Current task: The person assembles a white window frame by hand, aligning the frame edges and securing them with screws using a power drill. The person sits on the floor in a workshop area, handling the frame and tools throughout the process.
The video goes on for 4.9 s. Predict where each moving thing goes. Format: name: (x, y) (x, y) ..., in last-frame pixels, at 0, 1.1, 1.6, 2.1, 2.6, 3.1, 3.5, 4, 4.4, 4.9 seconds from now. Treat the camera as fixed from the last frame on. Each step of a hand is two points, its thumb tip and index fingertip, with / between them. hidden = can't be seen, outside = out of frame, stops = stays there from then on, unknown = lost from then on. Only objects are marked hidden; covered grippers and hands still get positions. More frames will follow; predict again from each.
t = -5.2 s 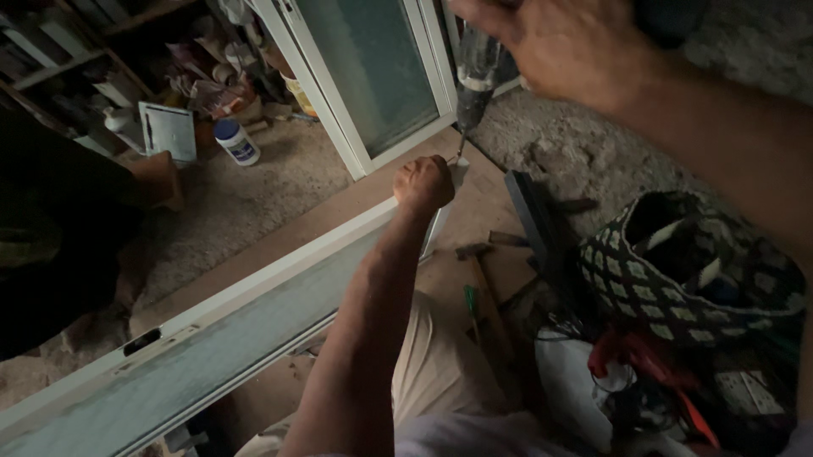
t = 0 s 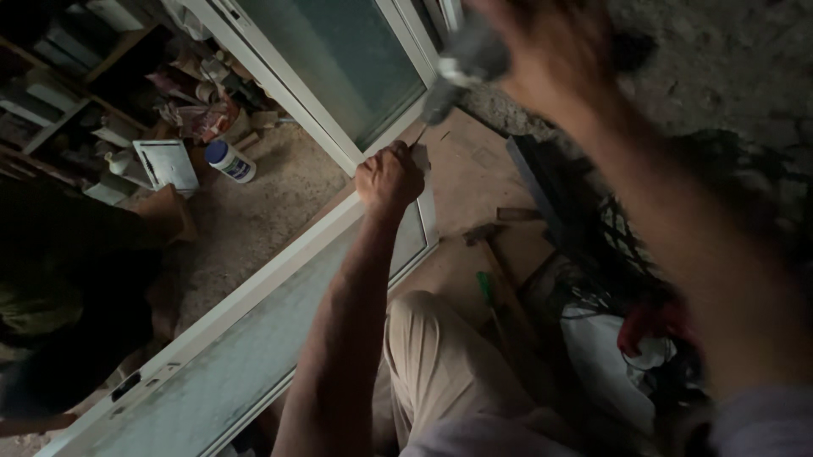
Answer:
white window frame with frosted glass: (222, 364) (198, 395) (196, 394) (198, 396) (218, 373) (215, 390) (237, 359) stops
left hand: (407, 160)/(405, 150) (374, 227)/(353, 206) (358, 237)/(350, 204) (363, 242)/(354, 203) (359, 232)/(356, 202) (319, 257)/(313, 243) (324, 232)/(324, 220) (340, 261)/(329, 235) (339, 260)/(331, 230) (300, 274)/(289, 255)
right hand: (508, 90)/outside (526, 287)/(541, 280) (329, 180)/(355, 181) (321, 181)/(352, 181) (339, 177)/(367, 170) (331, 196)/(357, 189) (319, 193)/(347, 186) (325, 189)/(339, 190) (303, 183)/(332, 191) (296, 211)/(321, 198)

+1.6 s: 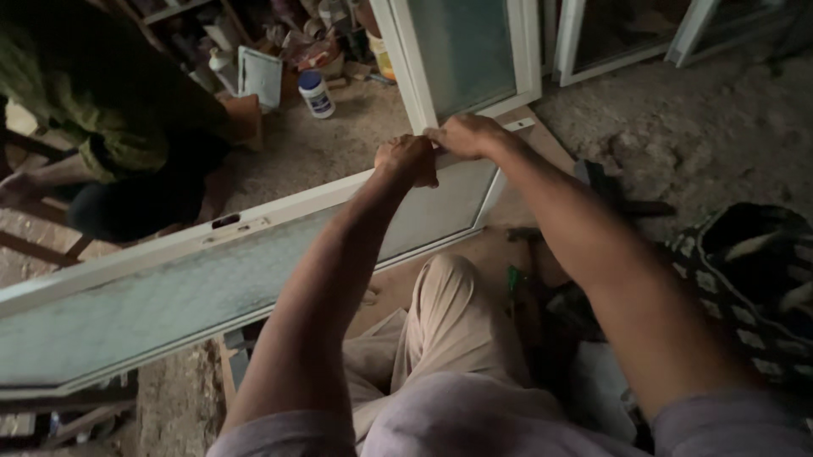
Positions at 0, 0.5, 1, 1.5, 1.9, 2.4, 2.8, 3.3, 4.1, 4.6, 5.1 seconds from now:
white window frame with frosted glass: (248, 269) (244, 275) (262, 266) (258, 277) (277, 263) (277, 264) (277, 267) (276, 262) (273, 259) (269, 256) (276, 255)
left hand: (435, 187)/(436, 158) (437, 193)/(439, 157) (435, 184)/(441, 158) (393, 193)/(390, 180) (404, 174)/(406, 164) (412, 202)/(408, 177) (409, 202)/(410, 174) (371, 201)/(366, 182) (391, 197)/(386, 174) (309, 214)/(302, 195) (313, 210)/(306, 194)
right hand: (430, 128)/(445, 141) (416, 130)/(437, 143) (430, 133)/(451, 139) (418, 146)/(438, 152) (402, 144)/(423, 149) (407, 143)/(414, 151) (392, 130)/(409, 149) (379, 151)/(399, 151) (364, 129)/(378, 150) (352, 155)/(374, 160) (338, 159)/(363, 161)

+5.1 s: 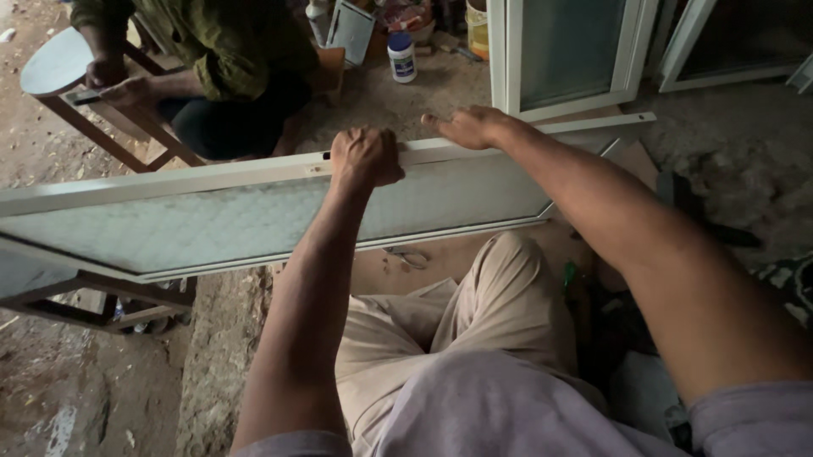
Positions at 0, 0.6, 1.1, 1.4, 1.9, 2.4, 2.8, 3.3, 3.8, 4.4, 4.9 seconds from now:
white window frame with frosted glass: (346, 207) (339, 205) (345, 199) (342, 203) (341, 199) (342, 199) (339, 203) (331, 209) (341, 209) (336, 209) (325, 214)
left hand: (394, 171)/(389, 154) (417, 166)/(396, 140) (413, 158)/(405, 124) (415, 157)/(406, 125) (425, 157)/(403, 127) (418, 162)/(406, 127) (419, 169)/(403, 142) (357, 144)/(378, 173) (382, 143)/(404, 175) (387, 141)/(403, 168) (352, 147)/(361, 163)
right hand: (428, 125)/(447, 133) (431, 161)/(442, 126) (421, 157)/(440, 118) (421, 156)/(436, 120) (443, 152)/(459, 118) (454, 156)/(480, 121) (452, 156)/(481, 128) (448, 163)/(478, 135) (450, 163)/(480, 139) (457, 167)/(483, 141) (460, 171)/(486, 147)

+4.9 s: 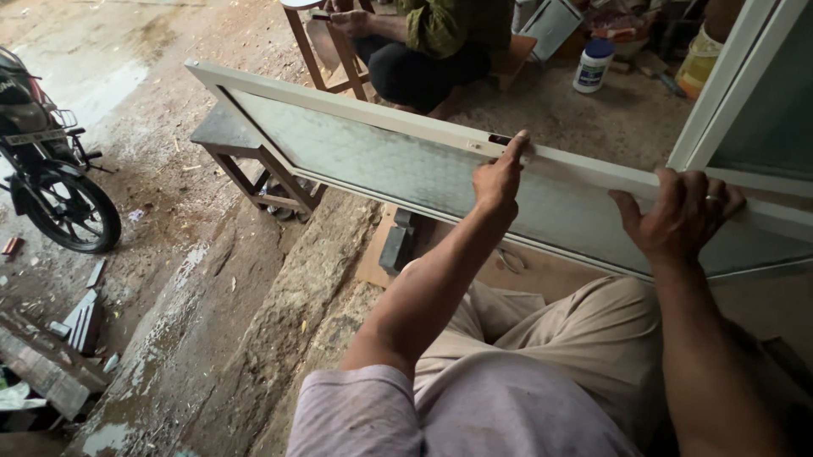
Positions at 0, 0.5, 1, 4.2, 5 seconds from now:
white window frame with frosted glass: (467, 185) (462, 188) (467, 191) (485, 196) (482, 189)
left hand: (524, 134)/(522, 154) (507, 134)/(506, 152) (477, 126)/(480, 153) (415, 108)/(389, 113) (451, 157)/(414, 141)
right hand: (621, 199)/(664, 186) (619, 203)/(662, 191) (625, 206)/(662, 190) (609, 217)/(640, 203) (627, 210)/(672, 199)

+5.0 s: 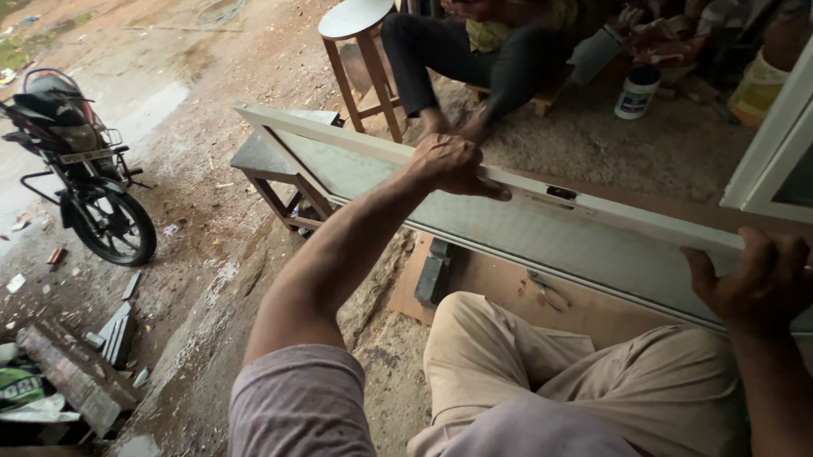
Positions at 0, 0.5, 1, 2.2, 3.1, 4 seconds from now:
white window frame with frosted glass: (531, 234) (525, 233) (509, 228) (515, 236) (536, 238) (536, 251)
left hand: (501, 202)/(458, 182) (479, 204)/(470, 177) (488, 198)/(477, 182) (508, 208)/(500, 185) (513, 215)/(504, 188) (477, 227)/(472, 198)
right hand: (692, 260)/(746, 252) (553, 226)/(581, 189) (494, 208)/(506, 181) (528, 223)/(529, 193) (593, 235)/(611, 205) (593, 265)/(608, 237)

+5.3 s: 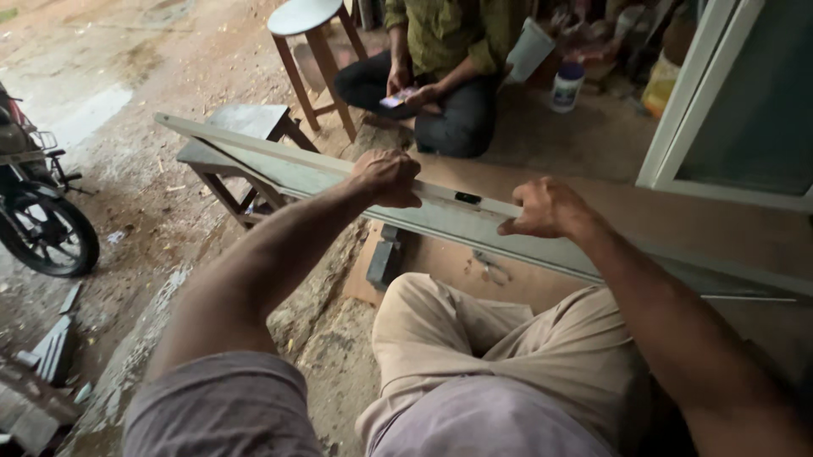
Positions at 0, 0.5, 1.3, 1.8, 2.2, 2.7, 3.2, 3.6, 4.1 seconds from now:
white window frame with frosted glass: (457, 225) (456, 221) (455, 218) (453, 221) (446, 218) (445, 220) (462, 226) (476, 225) (478, 221)
left hand: (415, 204)/(409, 181) (400, 198)/(390, 175) (411, 202)/(402, 174) (412, 198)/(405, 173) (404, 193)/(403, 174) (363, 190)/(358, 167) (364, 183)/(359, 163) (362, 180)/(359, 161) (367, 174)/(368, 155)
right hand: (502, 232)/(525, 209) (499, 225)/(518, 202) (500, 223)/(516, 200) (500, 225)/(520, 202) (474, 211)/(490, 189) (371, 181)/(382, 170) (371, 192)/(382, 170) (368, 189)/(380, 172) (398, 188)/(414, 171)

